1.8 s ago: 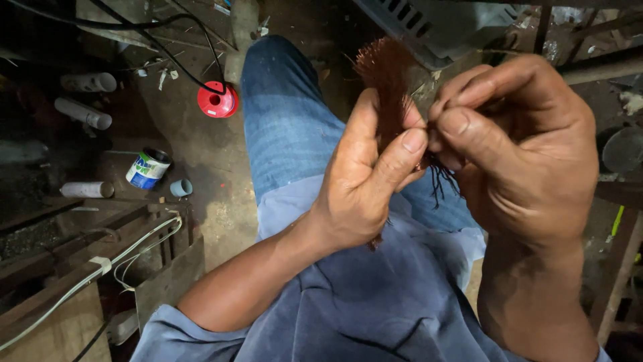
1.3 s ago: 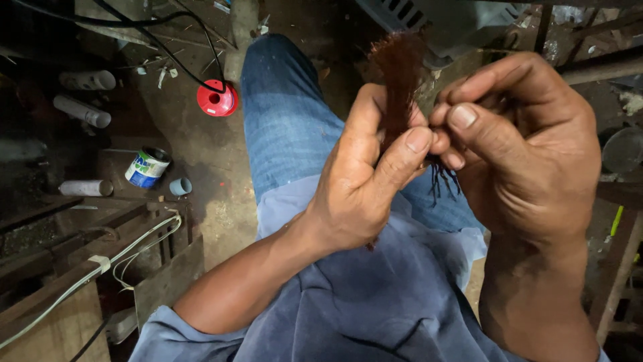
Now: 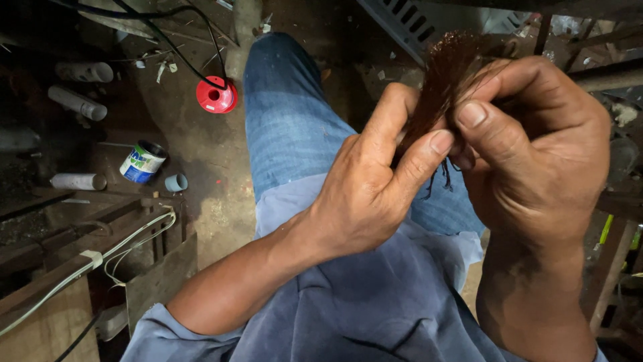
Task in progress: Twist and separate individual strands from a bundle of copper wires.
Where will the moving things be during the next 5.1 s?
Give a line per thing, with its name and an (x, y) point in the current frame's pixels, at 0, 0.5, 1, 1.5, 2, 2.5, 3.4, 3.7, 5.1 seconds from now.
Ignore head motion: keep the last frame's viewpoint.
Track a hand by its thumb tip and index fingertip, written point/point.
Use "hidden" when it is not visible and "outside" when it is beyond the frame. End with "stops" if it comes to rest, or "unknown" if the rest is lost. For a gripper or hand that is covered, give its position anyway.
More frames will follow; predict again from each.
bundle of copper wires: (420, 125) (421, 125) (424, 126) (416, 119) (418, 122) (424, 125) (414, 122) (419, 121) (407, 119)
left hand: (441, 145)/(439, 121) (445, 144)/(443, 118) (446, 146)/(438, 125) (435, 134)/(433, 128) (443, 142)/(443, 123) (446, 145)/(448, 103) (442, 138)/(439, 114) (445, 141)/(447, 109) (425, 129)/(430, 111)
right hand: (466, 112)/(475, 104) (474, 115)/(481, 92) (473, 110)/(485, 102) (481, 115)/(490, 109) (482, 121)/(489, 101) (476, 115)/(485, 111) (483, 120)/(529, 87) (488, 114)/(493, 96) (496, 118)/(511, 106)

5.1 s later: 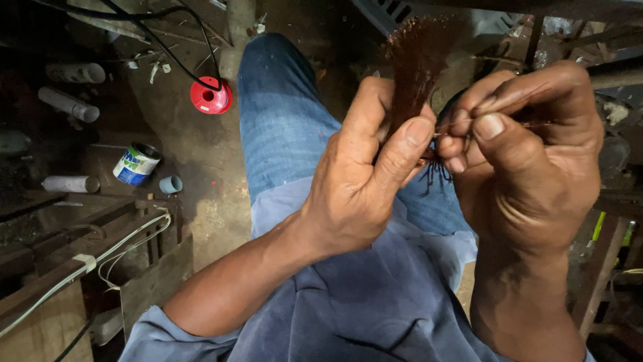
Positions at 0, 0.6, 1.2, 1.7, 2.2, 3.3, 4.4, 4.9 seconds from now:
bundle of copper wires: (402, 121) (398, 127) (401, 136) (399, 132) (393, 136) (384, 142) (395, 149) (389, 151)
left hand: (420, 130)/(425, 113) (431, 138)/(426, 116) (433, 154)/(432, 135) (429, 146)/(428, 142) (427, 153)/(420, 146) (429, 152)/(427, 152) (435, 161)/(423, 157) (431, 164)/(415, 169)
right hand: (490, 120)/(504, 108) (508, 125)/(583, 63) (462, 145)/(461, 151) (446, 135)/(453, 143) (442, 152)/(448, 153) (437, 157)/(452, 147) (459, 151)/(468, 199) (460, 156)/(473, 181)

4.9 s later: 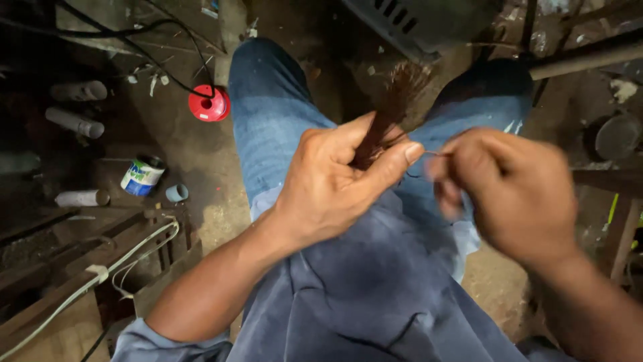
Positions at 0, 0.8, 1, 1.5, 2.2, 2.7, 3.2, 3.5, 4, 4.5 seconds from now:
bundle of copper wires: (372, 144) (361, 146) (359, 142) (355, 143) (354, 141) (363, 143) (366, 138) (370, 136) (389, 140) (376, 140)
left hand: (412, 154)/(398, 161) (405, 151)/(386, 166) (404, 152)/(392, 164) (401, 149)/(385, 163) (398, 145)/(390, 159) (404, 150)/(396, 158) (396, 149)/(412, 130) (402, 147)/(415, 134) (412, 156)/(426, 124) (401, 145)/(420, 149)
right hand: (445, 143)/(461, 168) (447, 140)/(462, 166) (441, 144)/(446, 161) (445, 144)/(454, 164) (449, 170)/(458, 143) (458, 141)/(451, 171) (443, 142)/(435, 159) (497, 106)/(511, 68) (423, 131)/(437, 125) (604, 78)/(586, 60)

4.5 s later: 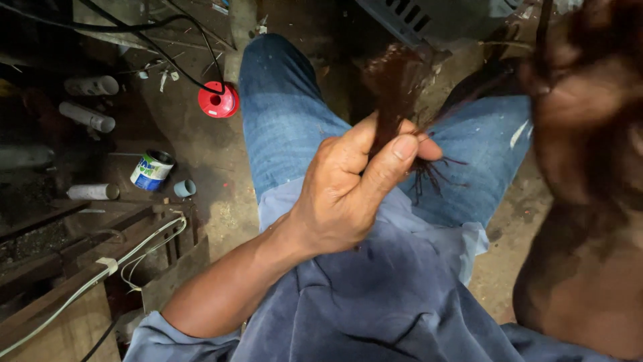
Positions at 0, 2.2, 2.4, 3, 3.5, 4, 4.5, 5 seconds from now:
bundle of copper wires: (385, 141) (387, 150) (393, 149) (389, 149) (379, 152) (381, 154) (377, 152) (373, 153)
left hand: (410, 147)/(429, 151) (420, 156)/(439, 155) (423, 156)/(434, 148) (420, 154)/(437, 146) (407, 158)/(431, 165) (411, 159)/(436, 164) (408, 157)/(434, 160) (407, 154)/(432, 153)
right hand: (621, 81)/(602, 62) (595, 67)/(583, 35) (454, 139)/(471, 113) (453, 132)/(463, 120) (457, 143)/(463, 126) (469, 126)/(486, 110) (475, 128)/(487, 115) (469, 125)/(482, 107)

